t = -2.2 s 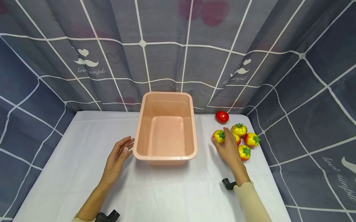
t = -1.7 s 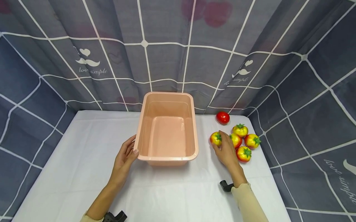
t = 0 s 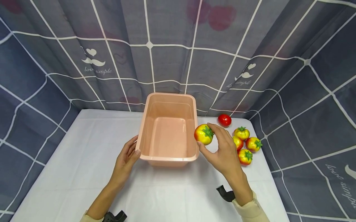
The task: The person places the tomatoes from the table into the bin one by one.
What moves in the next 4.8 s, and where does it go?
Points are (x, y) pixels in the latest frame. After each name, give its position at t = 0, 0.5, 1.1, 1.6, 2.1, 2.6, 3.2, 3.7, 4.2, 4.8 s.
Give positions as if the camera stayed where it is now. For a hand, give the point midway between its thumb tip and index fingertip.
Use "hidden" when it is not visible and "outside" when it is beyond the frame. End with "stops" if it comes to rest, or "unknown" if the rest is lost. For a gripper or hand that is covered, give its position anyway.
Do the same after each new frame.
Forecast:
yellow-red tomato with green stem: (204, 134) (187, 132) (181, 129) (180, 154) stops
right hand: (202, 135) (185, 133) (179, 129) (180, 127) (205, 130) (230, 142) (248, 157) stops

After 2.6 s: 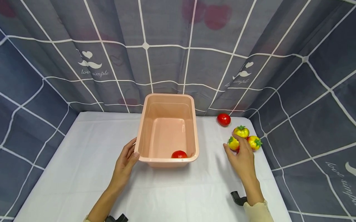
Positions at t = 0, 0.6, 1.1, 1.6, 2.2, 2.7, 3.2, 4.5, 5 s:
yellow-red tomato with green stem: (244, 156) (244, 156) (245, 156) (245, 156) (245, 156) (250, 147) (256, 136) (213, 122) (189, 124)
right hand: (229, 141) (248, 157) (247, 159) (246, 157) (247, 157) (252, 150) (258, 136) (214, 123) (190, 126)

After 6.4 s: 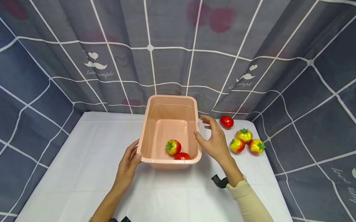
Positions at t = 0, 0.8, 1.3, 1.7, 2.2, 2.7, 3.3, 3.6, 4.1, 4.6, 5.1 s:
yellow-red tomato with green stem: (238, 146) (238, 146) (237, 143) (236, 144) (237, 144) (240, 138) (243, 133) (240, 132) (234, 128) (224, 125) (214, 122)
right hand: (197, 125) (229, 135) (236, 141) (236, 143) (236, 143) (239, 137) (243, 131) (240, 130) (234, 126) (224, 124) (212, 121)

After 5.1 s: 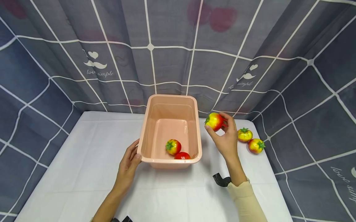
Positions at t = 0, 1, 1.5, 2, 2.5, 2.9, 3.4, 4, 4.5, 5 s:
yellow-red tomato with green stem: (215, 121) (194, 120) (187, 120) (184, 122) (182, 123) (179, 127) stops
right hand: (212, 121) (192, 118) (185, 119) (181, 121) (178, 123) (179, 122) (187, 119) (218, 118) (241, 126) (257, 133)

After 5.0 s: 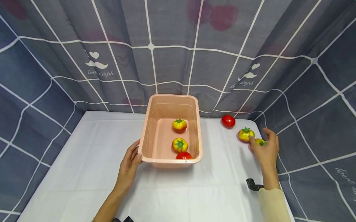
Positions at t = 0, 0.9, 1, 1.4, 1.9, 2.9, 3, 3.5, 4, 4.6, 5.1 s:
yellow-red tomato with green stem: (260, 143) (258, 145) (258, 145) (258, 145) (260, 141) (254, 131) (252, 131) (247, 128) (240, 125) (226, 121) (210, 119)
right hand: (259, 133) (260, 144) (260, 144) (260, 144) (263, 140) (257, 128) (256, 128) (249, 126) (241, 123) (226, 119) (209, 117)

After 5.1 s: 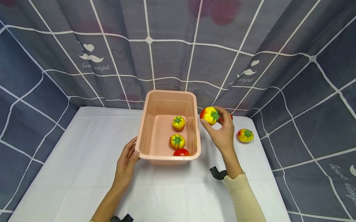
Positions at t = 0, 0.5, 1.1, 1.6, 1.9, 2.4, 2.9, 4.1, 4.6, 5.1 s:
yellow-red tomato with green stem: (210, 116) (193, 116) (185, 118) (184, 119) (181, 120) (177, 122) (160, 128) stops
right hand: (208, 114) (191, 115) (184, 116) (182, 117) (179, 118) (174, 122) (175, 120) (218, 121) (237, 127) (248, 132)

